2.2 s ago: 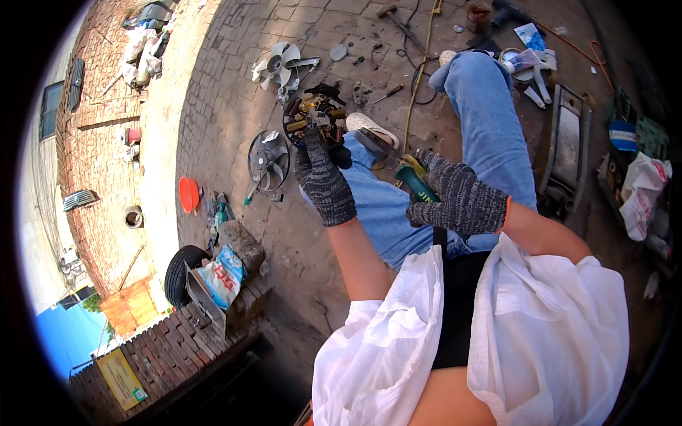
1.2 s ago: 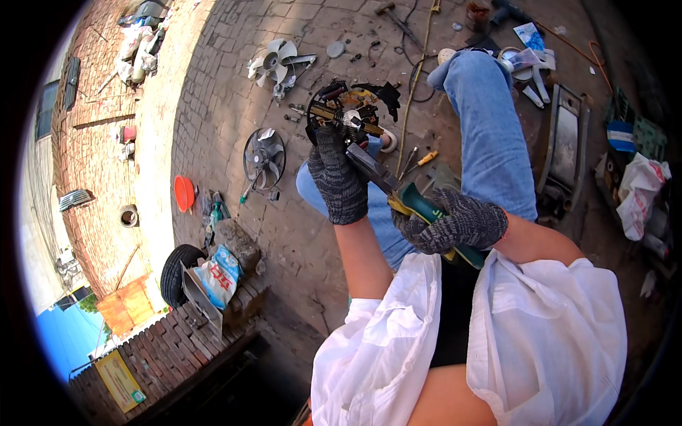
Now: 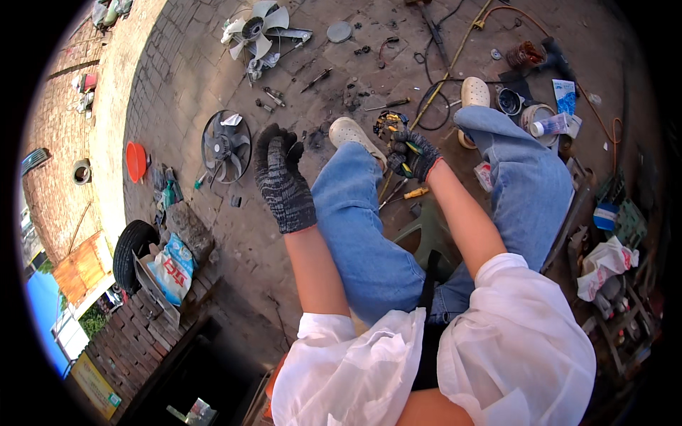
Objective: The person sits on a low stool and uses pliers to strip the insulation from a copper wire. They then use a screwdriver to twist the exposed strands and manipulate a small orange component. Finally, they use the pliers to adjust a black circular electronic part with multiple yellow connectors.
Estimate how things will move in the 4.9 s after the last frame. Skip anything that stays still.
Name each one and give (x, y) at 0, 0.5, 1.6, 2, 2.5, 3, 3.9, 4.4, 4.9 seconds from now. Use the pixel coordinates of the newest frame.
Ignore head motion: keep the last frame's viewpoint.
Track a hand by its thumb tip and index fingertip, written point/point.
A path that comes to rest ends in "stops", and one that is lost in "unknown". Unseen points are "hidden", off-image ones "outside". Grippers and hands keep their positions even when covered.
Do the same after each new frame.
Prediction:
green and yellow handled pliers: (408, 152) (392, 132) (398, 154) (407, 156) (397, 153) (399, 138) (387, 136) (388, 123) (383, 134)
black circular electronic part with yellow connectors: (390, 126) (372, 109) (373, 104) (373, 104) (373, 104) (373, 104) (353, 111) (356, 112) (347, 113)
left hand: (271, 143)/(268, 131) (249, 146)/(264, 128) (284, 128)/(283, 122) (363, 129)/(366, 128) (372, 134)/(375, 133) (362, 114)/(351, 108) (347, 115)/(359, 111) (350, 119)/(354, 129) (340, 119)/(346, 124)
right hand: (395, 134)/(399, 140) (388, 122)/(391, 126) (391, 165)/(408, 155) (402, 172)/(412, 164) (389, 164)/(404, 158) (390, 150)/(398, 152) (381, 147)/(387, 142) (377, 136)/(382, 139) (381, 148)/(388, 128)

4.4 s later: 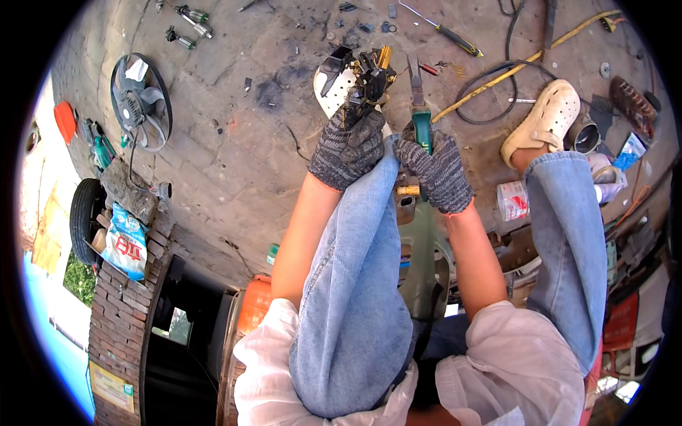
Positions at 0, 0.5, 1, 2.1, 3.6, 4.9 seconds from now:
green and yellow handled pliers: (421, 118) (404, 132) (400, 130) (371, 152) (398, 144) (398, 140)
black circular electronic part with yellow connectors: (364, 79) (344, 76) (351, 74) (349, 86) (381, 65) (377, 58)
left hand: (348, 99)/(354, 124) (327, 88)/(339, 107) (340, 88)/(346, 97) (305, 79)/(334, 76) (343, 66)/(367, 58) (359, 88)/(357, 59)
right hand: (396, 145)/(402, 140) (396, 163)/(416, 119) (401, 156)/(410, 120) (368, 179)/(373, 192) (384, 174)/(381, 168) (390, 181)/(381, 163)

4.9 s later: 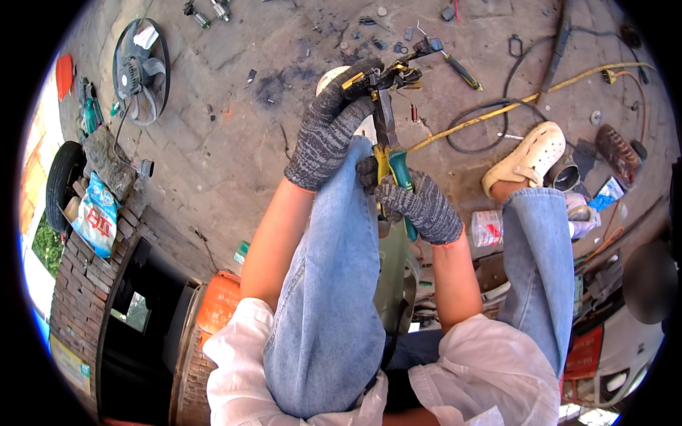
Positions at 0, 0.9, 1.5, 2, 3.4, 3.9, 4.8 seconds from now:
green and yellow handled pliers: (392, 158) (398, 148) (433, 122) (426, 126) (381, 155) (378, 151) (389, 153)
black circular electronic part with yellow connectors: (388, 77) (345, 89) (397, 108) (398, 103) (373, 65) (369, 63) (376, 82)
left hand: (366, 101)/(370, 74) (326, 89)/(329, 50) (354, 111)/(354, 90) (375, 134)/(372, 106) (340, 99)/(341, 83) (333, 100)/(334, 81) (342, 95)/(344, 73)
right hand: (379, 194)/(372, 177) (364, 174)/(370, 163) (395, 136)/(415, 125) (386, 143)/(421, 124) (374, 188)/(380, 170) (365, 182)/(365, 186) (381, 181)/(376, 165)

